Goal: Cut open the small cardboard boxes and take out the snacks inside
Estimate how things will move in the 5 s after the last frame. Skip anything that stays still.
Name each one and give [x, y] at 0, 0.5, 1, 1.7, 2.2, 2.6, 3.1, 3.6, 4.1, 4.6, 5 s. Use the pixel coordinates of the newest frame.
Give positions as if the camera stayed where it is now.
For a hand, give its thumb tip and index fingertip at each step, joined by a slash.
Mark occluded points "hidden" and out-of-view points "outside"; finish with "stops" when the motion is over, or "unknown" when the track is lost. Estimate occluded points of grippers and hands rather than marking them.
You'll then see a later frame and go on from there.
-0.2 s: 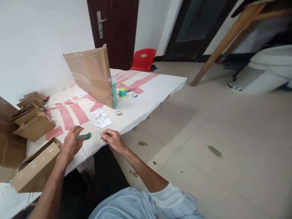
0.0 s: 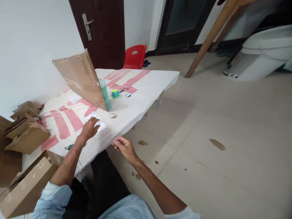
crumpled wad of clear tape: [113, 115] [114, 114] [104, 140] [63, 204] outside outside outside outside outside outside outside
strip of clear packing tape: [114, 144] [127, 144] [114, 146] [67, 211] outside outside outside outside outside outside outside
left hand: [98, 126]/[100, 121] [115, 116]/[116, 115] [105, 144]/[105, 135] outside/[59, 202] outside outside outside outside outside outside outside
right hand: [112, 141]/[114, 144] [128, 141]/[126, 146] [113, 145]/[110, 144] [64, 211]/[63, 203] outside outside outside outside outside outside outside

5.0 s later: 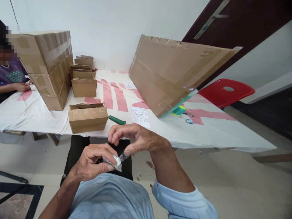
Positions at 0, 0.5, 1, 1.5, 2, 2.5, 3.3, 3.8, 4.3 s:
crumpled wad of clear tape: [115, 162] [110, 151] [109, 151] [106, 148] [106, 150] [107, 152] [102, 142] [108, 146] [101, 137]
strip of clear packing tape: [123, 157] [116, 149] hidden hidden hidden hidden hidden hidden hidden
left hand: [116, 169]/[117, 169] [110, 157]/[116, 158] [109, 158]/[115, 158] [110, 153]/[109, 155] [110, 153]/[102, 156] [110, 154]/[113, 150] [104, 144]/[106, 140] [109, 150]/[109, 143] [101, 141]/[98, 134]
right hand: [125, 158]/[114, 147] [128, 153]/[117, 151] [114, 147]/[116, 152] [110, 145]/[113, 150] [108, 143]/[114, 148] [111, 145]/[111, 145] [107, 142]/[107, 143] [104, 140]/[111, 145] [111, 138]/[106, 135]

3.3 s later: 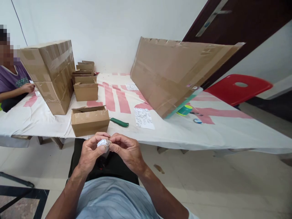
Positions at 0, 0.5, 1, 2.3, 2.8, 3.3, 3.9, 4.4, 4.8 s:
crumpled wad of clear tape: [104, 145] [109, 149] [102, 140] [103, 138] [124, 127] [125, 130] [126, 129] [128, 128] [166, 127]
left hand: [105, 146]/[108, 143] [111, 152]/[111, 145] [102, 143]/[100, 136] [103, 141]/[105, 136] [100, 119]/[100, 119] [100, 120]/[98, 113] [85, 122]/[85, 121] [81, 127]/[79, 125] [81, 125]/[80, 112]
right hand: [108, 145]/[109, 145] [105, 142]/[113, 147] [111, 141]/[107, 138] [104, 140]/[103, 137] [125, 126]/[124, 126] [128, 128]/[125, 128] [114, 118]/[113, 113] [128, 128]/[126, 126] [162, 126]/[164, 124]

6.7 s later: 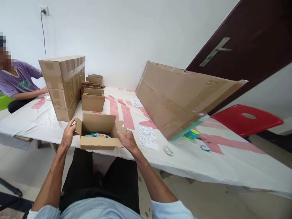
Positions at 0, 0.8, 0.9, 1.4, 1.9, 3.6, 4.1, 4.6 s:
small cardboard box: [99, 133] [100, 134] [101, 133] [103, 136] [102, 132] [106, 128] stops
crumpled wad of clear tape: [168, 151] [168, 151] [168, 151] [168, 151] [168, 151] [168, 151] [168, 151] [195, 148]
colorful snack bag: [98, 135] [98, 135] [98, 135] [96, 138] [99, 112] [78, 96] hidden hidden
small scrap of clear tape: hidden hidden hidden hidden hidden [145, 114] [187, 140] hidden
left hand: [76, 125]/[76, 118] [83, 140]/[79, 125] [85, 140]/[80, 126] [85, 144]/[81, 127] [84, 135]/[80, 121] [78, 102]/[68, 101] unknown
right hand: [118, 132]/[118, 135] [117, 129]/[118, 122] [112, 130]/[111, 125] [107, 138]/[107, 141] [112, 109]/[116, 114] [143, 116]/[140, 119] [185, 137]/[183, 140] [168, 144]/[166, 142]

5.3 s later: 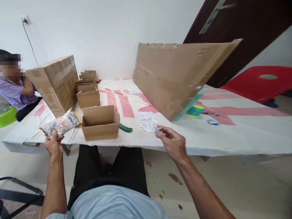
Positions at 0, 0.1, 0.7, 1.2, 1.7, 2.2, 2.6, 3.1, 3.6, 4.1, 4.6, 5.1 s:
small cardboard box: [100, 123] [100, 123] [95, 128] stops
crumpled wad of clear tape: [157, 131] [141, 135] [109, 139] [105, 146] [99, 157] [96, 153] [96, 156] [99, 164] [97, 167] [92, 147] [89, 143] [93, 145]
colorful snack bag: [62, 125] [62, 125] [59, 125] [70, 132] stops
left hand: [57, 128]/[54, 130] [58, 130]/[56, 132] [56, 131]/[55, 132] [71, 133]/[69, 132] [101, 157]/[104, 149] [95, 150]/[97, 149] [96, 153]/[98, 151] [94, 158]/[98, 161] [93, 161]/[94, 163] [85, 144]/[89, 144] [81, 139]/[85, 144] [85, 141]/[88, 147]
right hand: [156, 131]/[156, 127] [142, 134]/[142, 131] [112, 140]/[114, 137] [105, 148]/[108, 146] [98, 157]/[100, 159] [101, 154]/[98, 155] [103, 156]/[104, 163] [100, 159]/[106, 164] [102, 163]/[107, 168] [96, 151]/[98, 157] [99, 156]/[98, 158] [97, 147]/[93, 150]

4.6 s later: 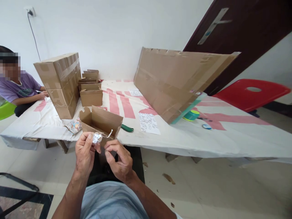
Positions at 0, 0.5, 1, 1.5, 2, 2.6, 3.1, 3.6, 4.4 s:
crumpled wad of clear tape: [97, 139] [101, 141] [103, 142] [111, 156] [112, 154] [113, 155] [113, 146] [118, 148] [112, 145]
left hand: [93, 134]/[94, 139] [97, 135]/[97, 142] [103, 141]/[104, 144] [110, 152]/[110, 155] [113, 154]/[112, 150] [114, 162]/[118, 148] [116, 147]/[114, 143] [115, 150]/[118, 145] [111, 143]/[113, 139]
right hand: [109, 151]/[107, 153] [106, 142]/[102, 146] [108, 146]/[106, 155] [112, 149]/[115, 156] [112, 154]/[111, 152] [116, 152]/[116, 155] [117, 146]/[113, 142] [122, 147]/[122, 153] [124, 141]/[115, 142]

